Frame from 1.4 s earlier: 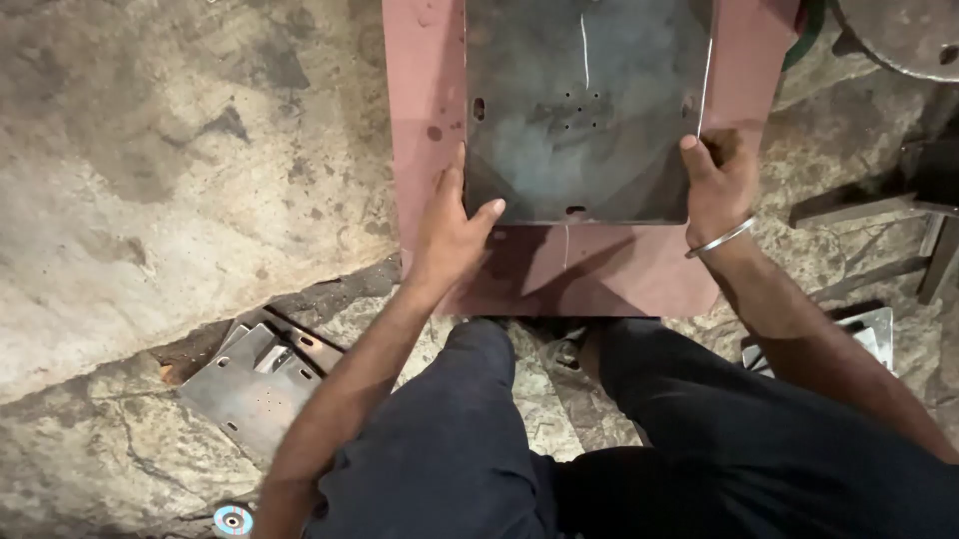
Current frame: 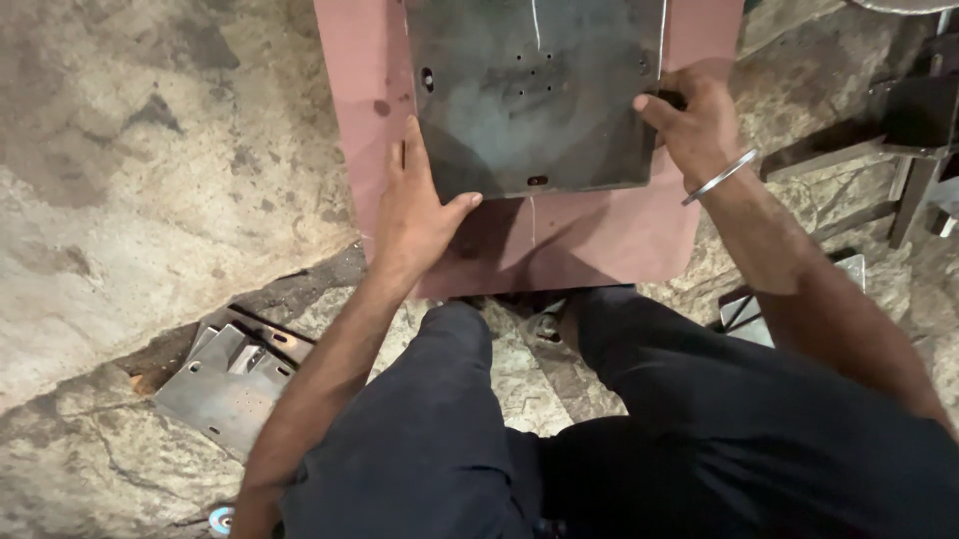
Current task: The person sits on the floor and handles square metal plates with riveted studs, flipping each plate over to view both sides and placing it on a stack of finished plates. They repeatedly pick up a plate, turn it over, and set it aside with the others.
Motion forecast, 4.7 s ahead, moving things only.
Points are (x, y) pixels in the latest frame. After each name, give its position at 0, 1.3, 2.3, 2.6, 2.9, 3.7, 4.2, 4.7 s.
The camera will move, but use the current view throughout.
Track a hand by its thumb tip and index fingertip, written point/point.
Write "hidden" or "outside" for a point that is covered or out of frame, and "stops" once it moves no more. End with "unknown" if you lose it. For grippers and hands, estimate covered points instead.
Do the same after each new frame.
square metal plate with chalk line: (535, 72) (497, 130) (545, 66) (543, 65) (547, 53) (522, 72) stops
left hand: (477, 198)/(402, 114) (439, 238)/(442, 198) (465, 146)/(466, 128) (463, 142)/(465, 127) (470, 166)/(455, 126) (475, 201)/(399, 130) (475, 201)/(406, 131) (476, 197)/(410, 131)
right hand: (639, 99)/(645, 96) (647, 172)/(628, 179) (666, 87)/(654, 124) (656, 89)/(645, 119) (656, 90)/(668, 99) (616, 118)/(644, 107) stops

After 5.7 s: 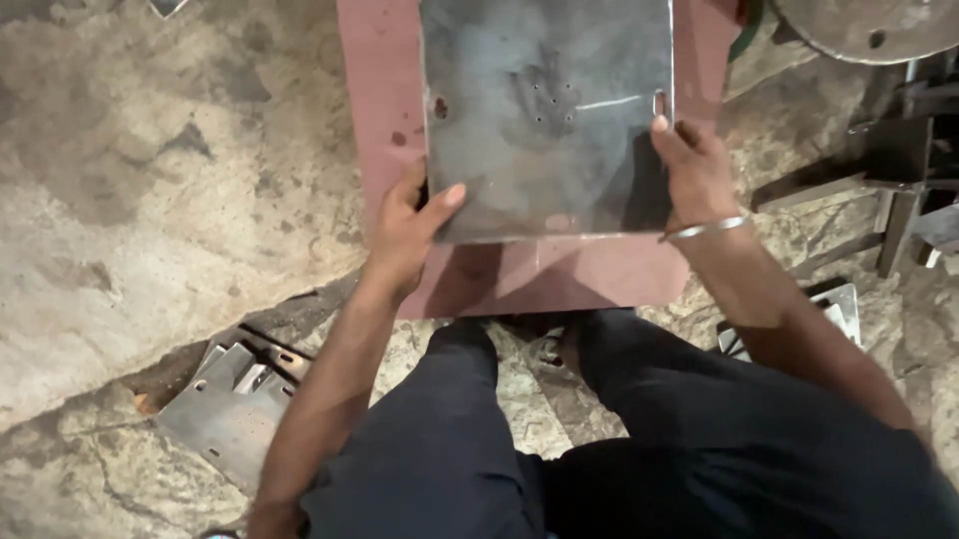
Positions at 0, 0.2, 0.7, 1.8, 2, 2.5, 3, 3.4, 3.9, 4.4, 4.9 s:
square metal plate with chalk line: (551, 102) (579, 83) (472, 164) (289, 134) (288, 132) (285, 126) (500, 131) (584, 108) (585, 106) (584, 107) (572, 100)
left hand: (459, 191)/(458, 162) (499, 287)/(516, 217) (428, 271)/(430, 226) (281, 231)/(258, 188) (286, 234)/(267, 189) (281, 229)/(261, 181) (440, 191)/(445, 166) (500, 194)/(498, 163) (498, 183)/(495, 153) (498, 179)/(495, 153) (486, 182)/(484, 165)
right hand: (660, 124)/(652, 133) (737, 112)/(708, 117) (638, 199)/(624, 184) outside outside outside (646, 126)/(625, 139) (708, 136)/(689, 138) (698, 134)/(683, 165) (695, 136)/(677, 169) (665, 159)/(683, 145)

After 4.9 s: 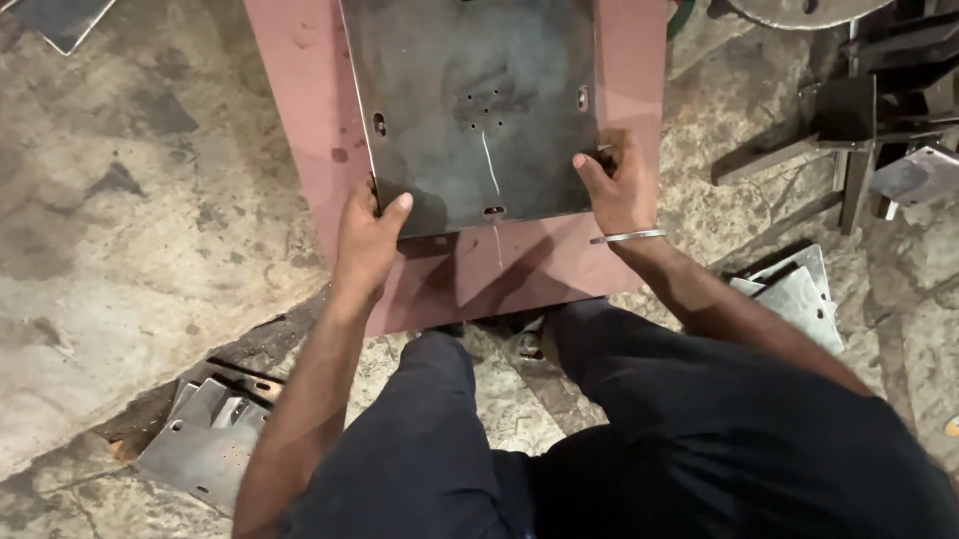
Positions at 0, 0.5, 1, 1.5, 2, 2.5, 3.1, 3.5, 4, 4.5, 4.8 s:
square metal plate with chalk line: (482, 108) (480, 110) (476, 118) (477, 118) (471, 100) (470, 98) (474, 89) outside outside outside outside
left hand: (408, 196)/(406, 179) (418, 204)/(380, 169) (439, 229)/(364, 164) (443, 215)/(386, 169) (413, 204)/(360, 175) (401, 185)/(379, 179) (385, 164)/(394, 146) (418, 39)/(438, 13) outside (294, 255)/(311, 245) (301, 265)/(319, 261)
right hand: (581, 156)/(597, 140) (576, 159)/(597, 141) (570, 157)/(599, 143) (566, 153)/(598, 139) (567, 155)/(588, 133) (569, 139)/(582, 136) (583, 110)/(577, 106) outside (671, 94)/(666, 63) (751, 140)/(741, 103) (756, 314)/(791, 197)

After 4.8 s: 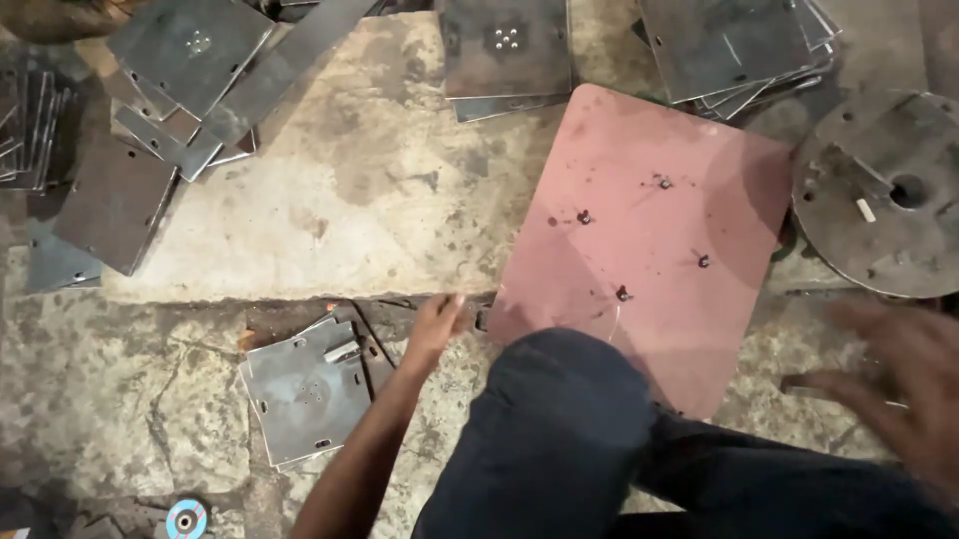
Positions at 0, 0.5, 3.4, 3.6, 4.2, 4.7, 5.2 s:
square metal plate with shiny studs: (506, 39) (497, 25) (384, 226) (381, 224) (372, 219) (365, 215) (342, 225)
left hand: (459, 296)/(465, 302) (514, 106)/(506, 88) (378, 191)/(374, 187) (379, 189)/(363, 188) unknown
right hand: (820, 369)/(844, 301) (733, 404)/(729, 336) (752, 374)/(745, 316) (720, 401)/(708, 343) outside/(691, 496) outside/(689, 518) (688, 516)/(687, 479)

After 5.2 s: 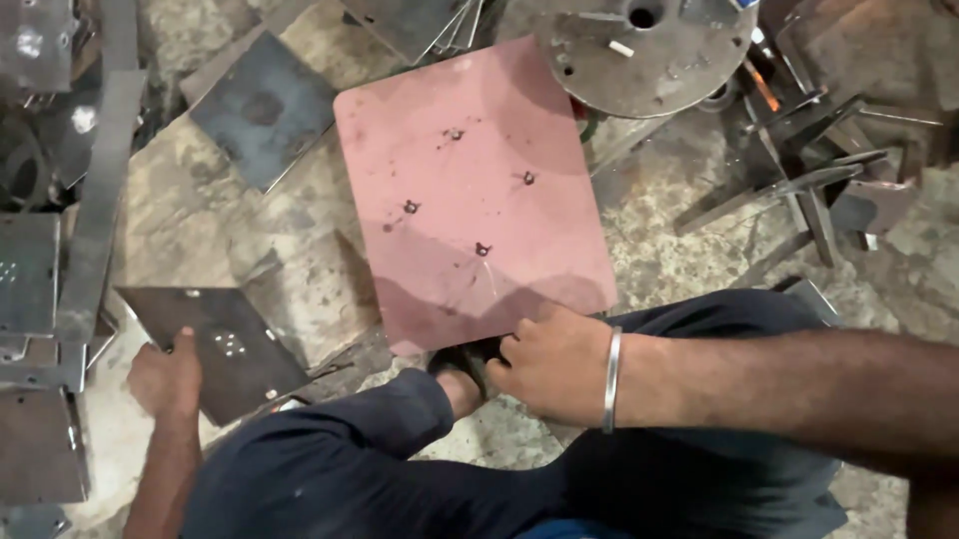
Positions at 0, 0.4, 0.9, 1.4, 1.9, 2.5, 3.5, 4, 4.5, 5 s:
square metal plate with shiny studs: (222, 347) (217, 348) (215, 348) (216, 353) (217, 352) (214, 348) (248, 339) (364, 202) (480, 192) (479, 191)
left hand: (187, 331)/(161, 355) (183, 330)/(165, 353) (176, 336)/(162, 360) (173, 343)/(164, 364) (173, 341)/(164, 368) (170, 338)/(161, 354) (227, 348)/(220, 356) (296, 240)/(308, 225) (433, 222)/(437, 229) (438, 225)/(433, 217)
right hand: (534, 401)/(518, 373) (531, 409)/(483, 371) (523, 391)/(499, 361) (530, 391)/(508, 358) (527, 385)/(507, 354) (536, 393)/(498, 348) (528, 379)/(487, 328) (488, 195)/(492, 195) (537, 180)/(554, 188) (532, 177)/(538, 186)

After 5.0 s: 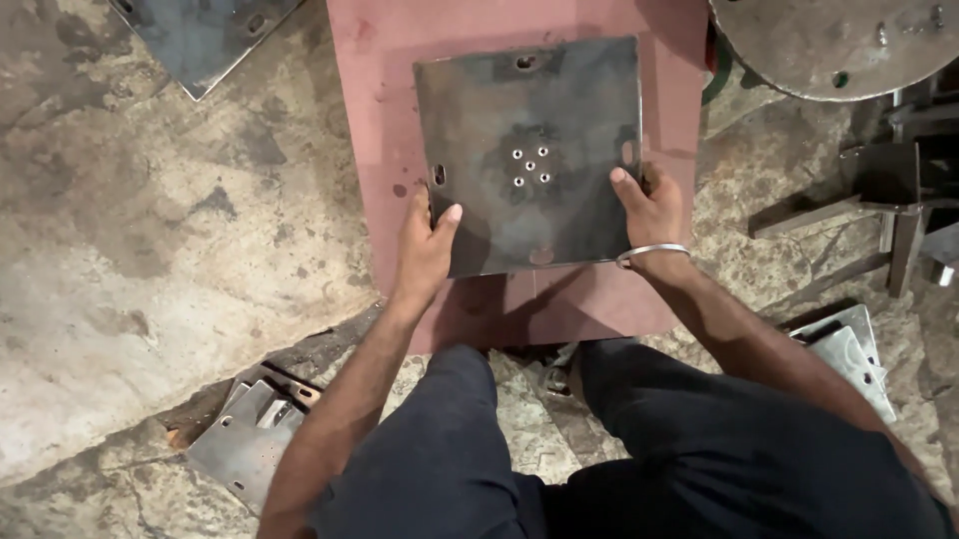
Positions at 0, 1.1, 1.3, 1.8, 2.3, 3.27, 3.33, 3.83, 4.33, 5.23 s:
square metal plate with shiny studs: (530, 165) (526, 157) (517, 159) (495, 161) (497, 156) (494, 153) (485, 152) (329, 161) (423, 144) (413, 166)
left hand: (456, 205)/(450, 184) (438, 211)/(427, 192) (433, 241)/(435, 237) (414, 243)/(405, 232) (420, 233)/(400, 224) (475, 255)/(496, 251) (466, 255)/(486, 251) (333, 250)/(354, 236) (405, 249)/(424, 246) (407, 274)/(421, 263)
right hand: (616, 170)/(618, 180) (611, 170)/(622, 180) (601, 169)/(614, 157) (587, 199)/(599, 175) (583, 219)/(606, 203) (608, 204)/(593, 198) (608, 202)/(592, 200) (605, 190)/(613, 181) unknown

